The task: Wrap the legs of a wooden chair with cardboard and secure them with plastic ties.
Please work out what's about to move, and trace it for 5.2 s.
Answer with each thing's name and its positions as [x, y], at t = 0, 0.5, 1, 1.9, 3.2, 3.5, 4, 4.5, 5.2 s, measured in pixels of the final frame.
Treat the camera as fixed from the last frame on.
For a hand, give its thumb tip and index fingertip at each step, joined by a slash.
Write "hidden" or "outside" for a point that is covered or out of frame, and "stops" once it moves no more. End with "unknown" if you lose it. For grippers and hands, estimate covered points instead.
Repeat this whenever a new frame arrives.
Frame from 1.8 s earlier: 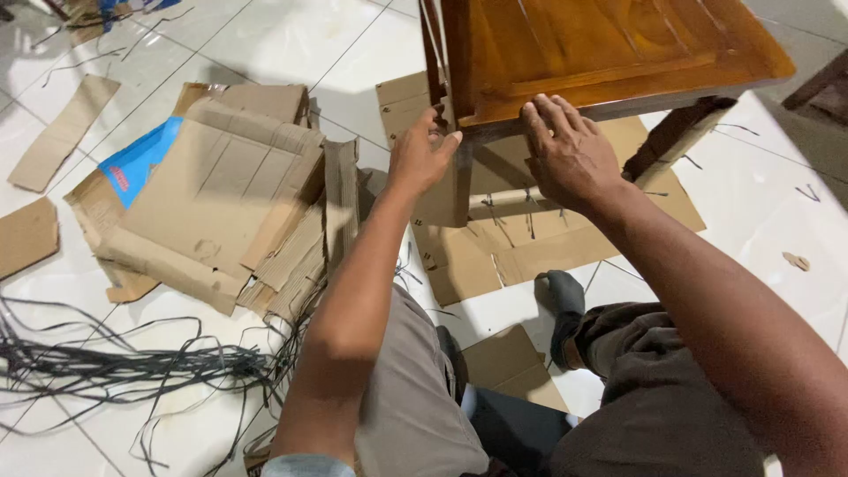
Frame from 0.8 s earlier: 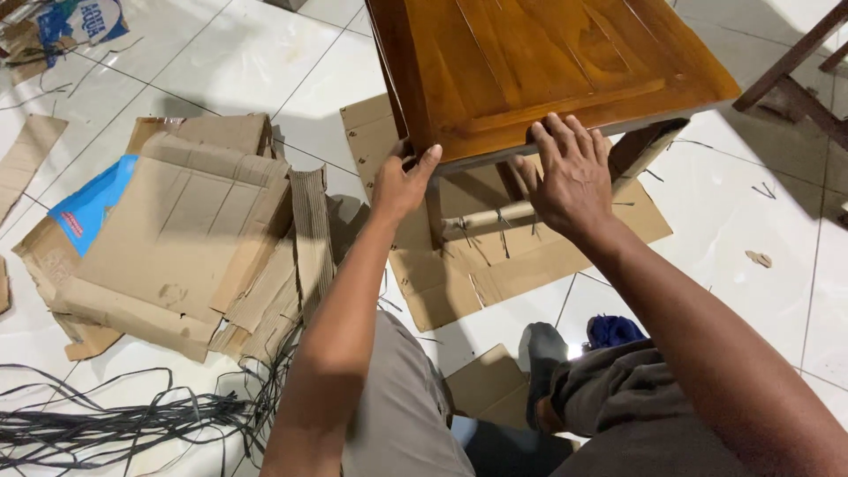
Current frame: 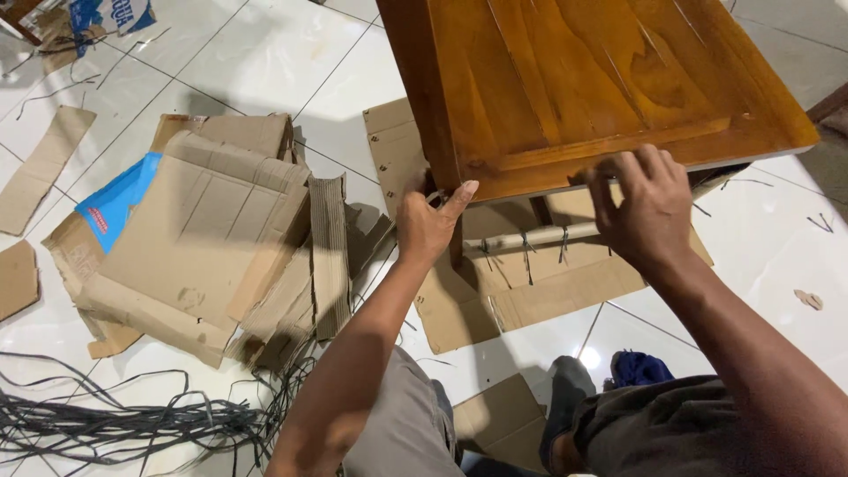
corrugated cardboard strip: [329, 254] [329, 254] [329, 254] [329, 254] [329, 254] [329, 254] [329, 254] [329, 254] [317, 271]
left hand: [471, 189]/[444, 182] [471, 193]/[436, 177] [480, 191]/[441, 181] [501, 190]/[505, 189] [483, 247]/[467, 260] [431, 252]/[432, 248] [307, 287]/[318, 273] [294, 341]/[293, 335] [323, 362]/[321, 356]
right hand: [589, 175]/[599, 173] [611, 177]/[588, 211] [619, 172]/[592, 205] [699, 132]/[679, 154] [590, 281]/[588, 280] [514, 299]/[522, 297] [413, 316]/[416, 309] [382, 336]/[385, 328] [409, 333]/[410, 324]

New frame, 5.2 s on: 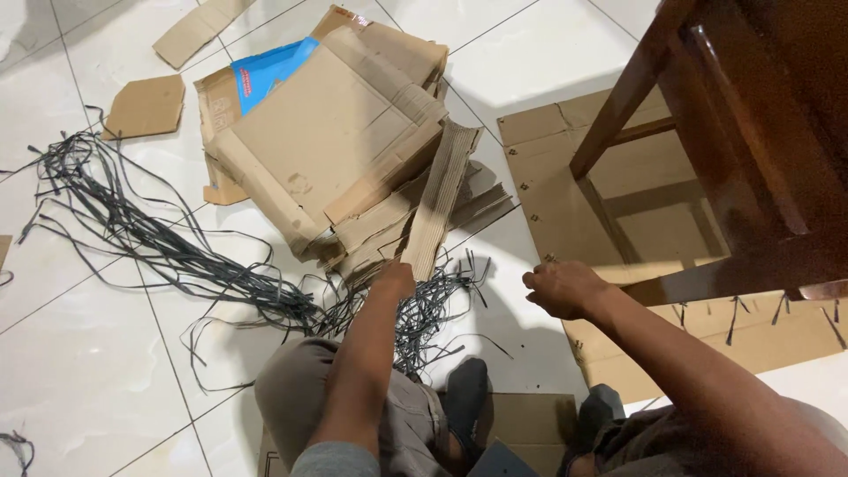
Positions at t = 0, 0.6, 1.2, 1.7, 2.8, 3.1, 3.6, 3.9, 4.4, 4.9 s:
corrugated cardboard strip: [439, 199] [453, 191] [558, 210] [633, 275] [707, 271] [706, 267] [698, 268] [702, 269] [706, 268] [697, 274]
left hand: [409, 283]/[407, 276] [424, 234]/[427, 230] [537, 200]/[535, 210] [695, 250]/[656, 225] [739, 276]/[717, 242] [744, 277]/[719, 236] [740, 286]/[710, 244] [738, 283]/[716, 249] [713, 256]/[721, 250] [696, 245]/[700, 250]
right hand: [533, 297]/[533, 289] [545, 297]/[546, 289] [596, 250]/[603, 229] [651, 292]/[648, 303] [701, 288]/[724, 284] [703, 284]/[720, 292] [704, 286]/[701, 304] [702, 291]/[703, 310] [686, 285]/[704, 313] [677, 287]/[696, 318]

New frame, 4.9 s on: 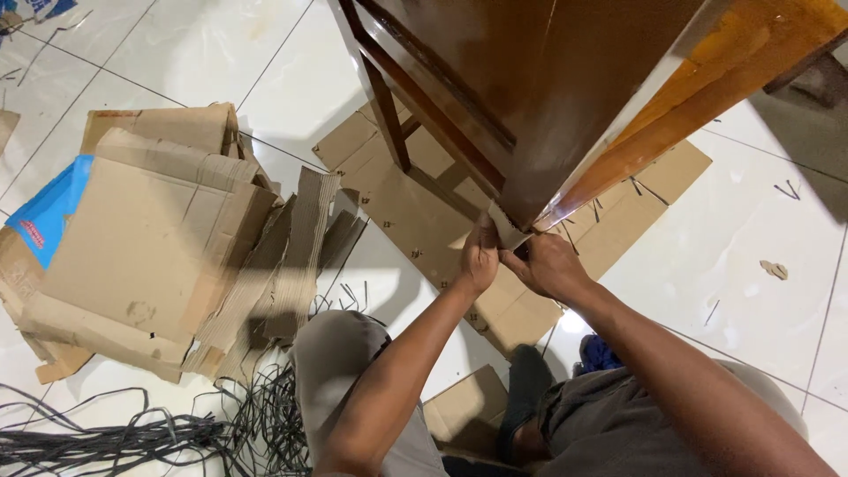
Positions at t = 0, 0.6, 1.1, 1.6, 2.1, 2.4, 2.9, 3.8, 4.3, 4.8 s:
left hand: [491, 210]/[507, 206] [491, 218]/[507, 224] [489, 217]/[498, 202] [487, 218]/[498, 202] [480, 220]/[492, 204] [483, 227]/[487, 206] [460, 233]/[469, 228] [330, 359]/[330, 348] [348, 367]/[349, 365] [349, 363]/[353, 363]
right hand: [500, 251]/[530, 266] [497, 252]/[535, 275] [499, 255]/[540, 277] [506, 261]/[534, 272] [506, 265]/[531, 256] [507, 272]/[534, 262] [497, 337]/[520, 328] [409, 333]/[413, 318] [400, 363]/[400, 348] [401, 362]/[402, 347]

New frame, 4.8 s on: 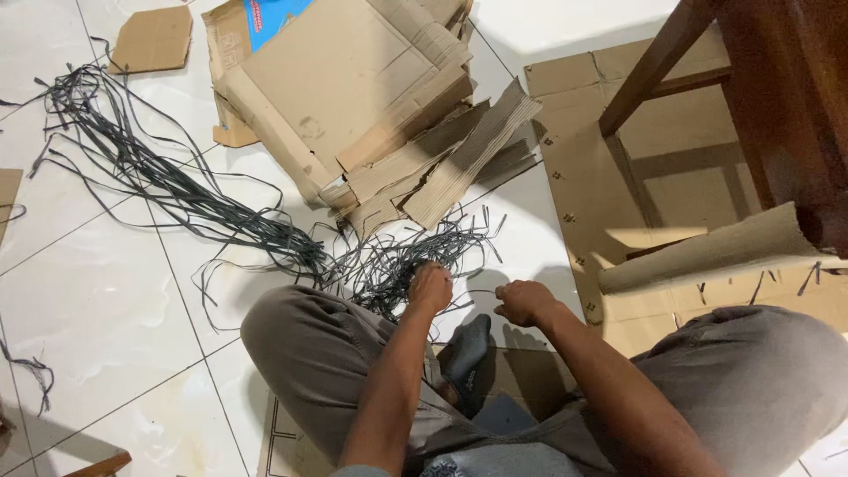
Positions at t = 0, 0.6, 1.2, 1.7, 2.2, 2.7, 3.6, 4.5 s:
corrugated cardboard strip: [709, 249] [709, 249] [709, 249] [709, 249] [709, 249] [709, 249] [738, 242] [749, 242]
black plastic tie: hidden hidden [499, 249] [510, 248] [573, 241] [612, 298] [674, 309] [812, 269]
left hand: [447, 282]/[448, 284] [471, 279]/[471, 267] [488, 256]/[485, 242] [494, 268]/[499, 257] [463, 268]/[460, 253] [642, 263]/[636, 233] [749, 266]/[736, 210] [774, 268]/[763, 226]
right hand: [498, 310]/[501, 298] [497, 312]/[500, 300] [515, 250]/[510, 254] [518, 237]/[516, 240] [579, 227]/[579, 229] [614, 275]/[610, 282] [678, 297]/[667, 295] [819, 265]/[812, 266]

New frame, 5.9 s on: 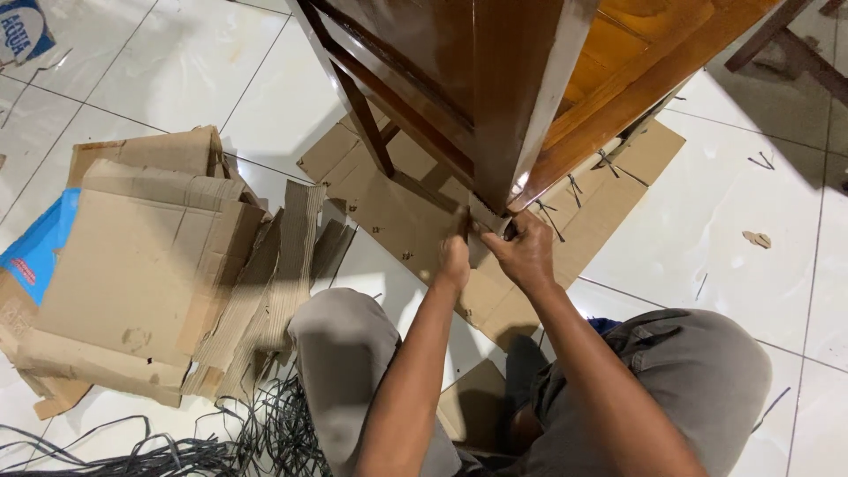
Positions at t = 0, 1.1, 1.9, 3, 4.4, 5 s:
left hand: [469, 225]/[469, 208] [468, 239]/[470, 240] [487, 241]/[486, 245] [475, 253]/[481, 251] [483, 253]/[485, 253] [481, 246]/[483, 245]
right hand: [483, 235]/[503, 239] [486, 235]/[498, 236] [492, 254]/[485, 254] [485, 241]/[483, 236] [501, 263]/[488, 241] [491, 253]/[489, 246]

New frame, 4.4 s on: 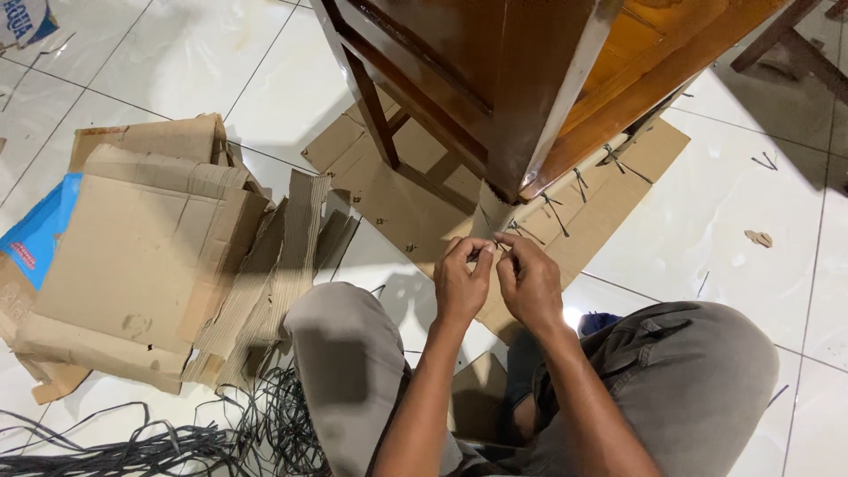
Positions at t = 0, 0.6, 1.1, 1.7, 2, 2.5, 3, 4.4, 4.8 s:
left hand: [489, 249]/[491, 249] [487, 242]/[490, 241] [484, 231]/[493, 233] [487, 238]/[495, 230] [493, 250]/[496, 233] [482, 231]/[475, 232] [470, 231]/[475, 245] [461, 218]/[459, 229] [461, 222]/[465, 235]
right hand: [508, 259]/[495, 237] [497, 249]/[496, 243] [500, 243]/[498, 245] [500, 242]/[498, 238] [496, 247]/[495, 243] [517, 241]/[518, 235] [525, 238]/[525, 235] [525, 229]/[513, 233] [526, 227]/[513, 223]

